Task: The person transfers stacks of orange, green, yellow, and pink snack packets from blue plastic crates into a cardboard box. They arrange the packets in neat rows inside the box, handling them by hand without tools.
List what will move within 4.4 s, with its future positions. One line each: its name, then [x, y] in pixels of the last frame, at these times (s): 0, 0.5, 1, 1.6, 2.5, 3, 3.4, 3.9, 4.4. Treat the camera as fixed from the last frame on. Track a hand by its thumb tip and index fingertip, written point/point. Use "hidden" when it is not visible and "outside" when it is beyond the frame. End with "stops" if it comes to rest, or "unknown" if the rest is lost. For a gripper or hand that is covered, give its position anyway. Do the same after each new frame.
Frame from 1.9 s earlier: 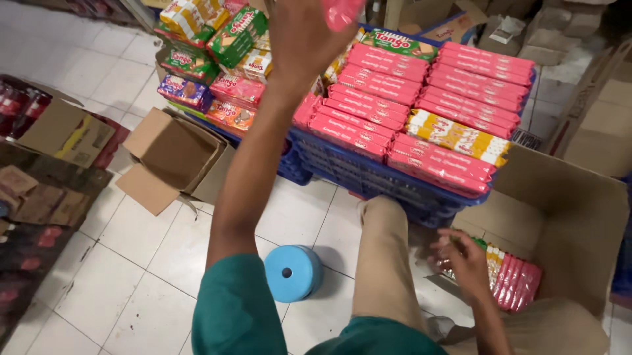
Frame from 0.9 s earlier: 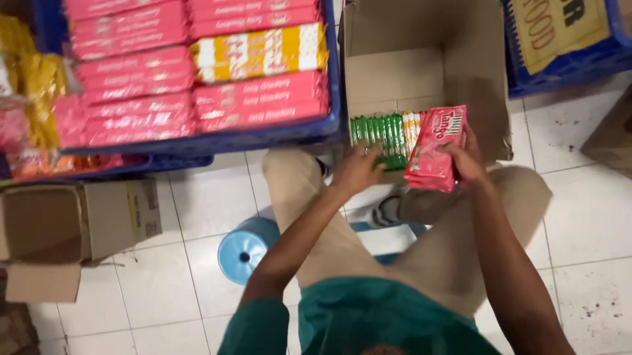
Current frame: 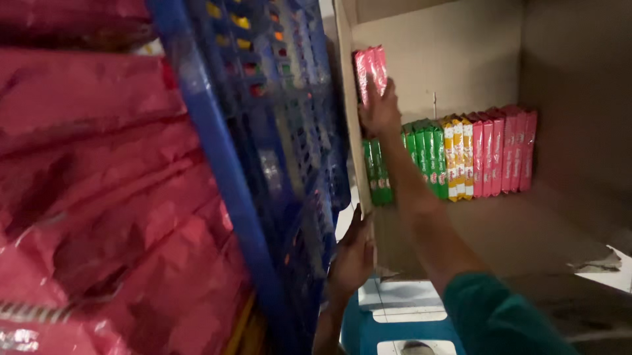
pink wafer packet stack: outside outside outside outside outside [469, 174] [460, 151] stops
left hand: [372, 239]/[371, 211] [373, 238]/[374, 210] [371, 224]/[378, 204] outside outside [396, 265]/[379, 223] [369, 238]/[372, 207] [364, 228]/[369, 204] [379, 295]/[380, 296]
right hand: [362, 104]/[374, 71] [359, 111]/[364, 84] [369, 155]/[369, 136] [417, 315]/[418, 298] outside [464, 191]/[481, 180] [454, 151]/[494, 155] [433, 153]/[475, 135] [473, 312]/[489, 284]

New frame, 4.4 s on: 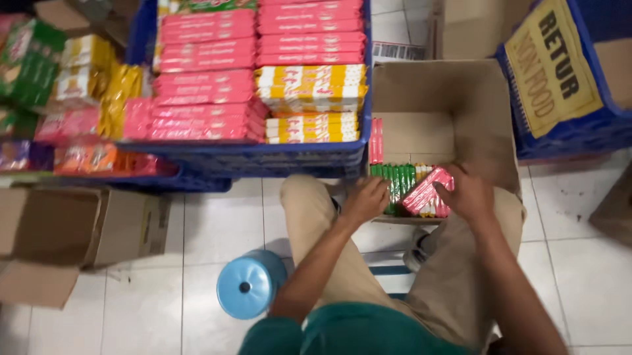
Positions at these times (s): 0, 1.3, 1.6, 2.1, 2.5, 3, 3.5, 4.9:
yellow and white wafer packet stack: [310, 86] [376, 62] [433, 127] [408, 167] [393, 177] stops
pink wafer packet stack: [311, 48] [311, 48] [311, 48] [311, 48] [311, 48] [311, 48] [311, 48] [480, 110]
left hand: [383, 186]/[384, 183] [363, 103]/[341, 59] [430, 157]/[402, 121] [374, 199]/[378, 178] [367, 199]/[374, 179] [370, 195]/[375, 179] [356, 121]/[359, 112] [472, 135]/[445, 106]
right hand: [431, 178]/[437, 160] [442, 175]/[448, 165] [431, 177]/[445, 132] [401, 161]/[417, 159] [385, 172]/[403, 170] [399, 157]/[407, 156] [439, 164]/[443, 150] [453, 157]/[459, 137]

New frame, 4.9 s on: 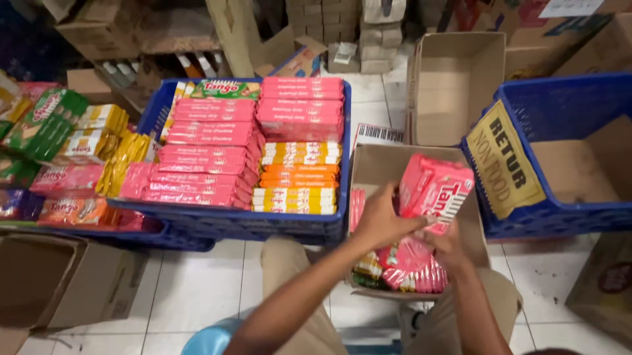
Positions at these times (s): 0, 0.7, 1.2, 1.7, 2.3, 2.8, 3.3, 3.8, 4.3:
pink wafer packet stack: [434, 193] [421, 242] [409, 251] [415, 249] [418, 254] stops
pink wafer packet stack: [300, 114] [300, 114] [300, 114] [300, 114] [300, 114] [300, 114] [307, 115] [346, 94] [421, 208]
left hand: [428, 215]/[407, 186] [346, 275]/[348, 267] [336, 268]/[344, 261] [340, 271]/[345, 262] [351, 258]/[354, 253] [287, 131]/[297, 101] [300, 129]/[308, 100] [346, 133]/[324, 84] [407, 224]/[389, 192]
right hand: [419, 231]/[425, 212] [413, 241]/[426, 235] [406, 254]/[418, 246] [402, 254]/[432, 249] [380, 239]/[385, 226] [311, 205]/[327, 173] [309, 209]/[325, 177] [316, 204]/[339, 167] [420, 233]/[426, 199]

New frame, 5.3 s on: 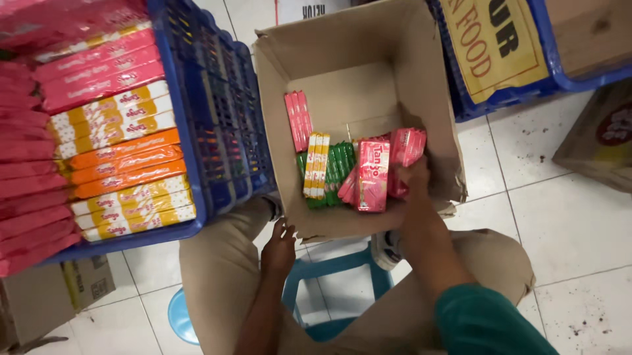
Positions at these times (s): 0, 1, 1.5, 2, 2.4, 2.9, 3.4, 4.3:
pink wafer packet stack: [69, 20] [69, 20] [69, 20] [97, 10] [23, 9] [284, 238] [341, 186] [333, 178]
left hand: [295, 237]/[293, 226] [284, 262]/[292, 255] [84, 158]/[64, 139] [113, 42]/outside [74, 101]/outside [264, 292]/[226, 229] [246, 283]/[256, 254] [255, 259]/[269, 243]
right hand: [398, 164]/[419, 157] [226, 200]/[216, 188] [183, 172]/[186, 141] [184, 174]/[184, 145] [184, 160]/[191, 124] [299, 262]/[307, 208] [329, 191]/[361, 177] [317, 206]/[319, 193]

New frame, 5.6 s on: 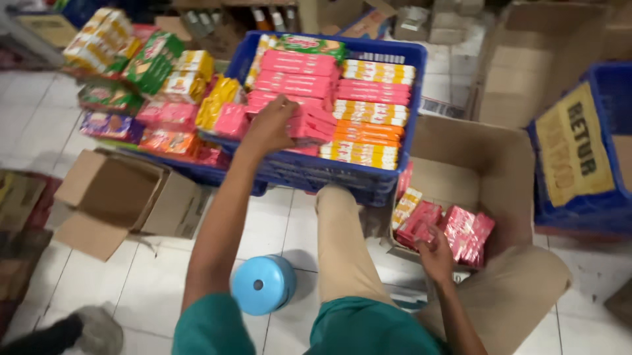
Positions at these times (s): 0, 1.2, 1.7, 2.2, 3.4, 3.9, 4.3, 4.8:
pink wafer packet stack: [306, 122] [474, 237] [471, 254] stops
pink wafer packet stack: [286, 102] [286, 102] [286, 102] [286, 102] [381, 129] [435, 219] [416, 217] [401, 203]
left hand: [295, 145]/[299, 108] [397, 255]/[396, 237] [394, 251]/[391, 239] [348, 181]/[351, 182] [374, 161]/[360, 118] [428, 215]/[416, 195] [374, 222]/[382, 214] [376, 218]/[383, 214]
right hand: [415, 240]/[429, 223] [469, 228]/[480, 240] [460, 244]/[484, 263] [434, 227]/[433, 224] [418, 227]/[431, 203] [434, 218]/[442, 209] [414, 202]/[425, 207] [391, 208]/[407, 205]

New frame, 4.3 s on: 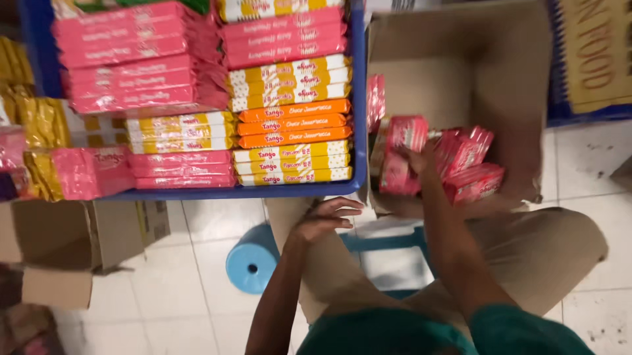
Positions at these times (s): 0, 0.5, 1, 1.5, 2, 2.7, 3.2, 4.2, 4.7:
pink wafer packet stack: [402, 154] [382, 134] [376, 139] stops
pink wafer packet stack: [133, 85] [133, 85] [133, 85] [133, 85] [145, 86] [138, 163] [484, 301] [430, 65] [399, 77]
left hand: [348, 221]/[356, 202] [350, 215]/[358, 200] [345, 210]/[349, 198] [207, 148]/[184, 110] [193, 94]/[169, 52] [196, 193]/[90, 132] outside/[462, 234] [409, 151]/[397, 133] [407, 141]/[398, 132]
right hand: [396, 145]/[411, 142] [370, 154]/[388, 139] [356, 185]/[368, 161] [324, 194]/[337, 149] [326, 198]/[333, 147] [328, 208]/[337, 148] [472, 279]/[494, 225] [418, 67]/[451, 61] [388, 89]/[408, 78]

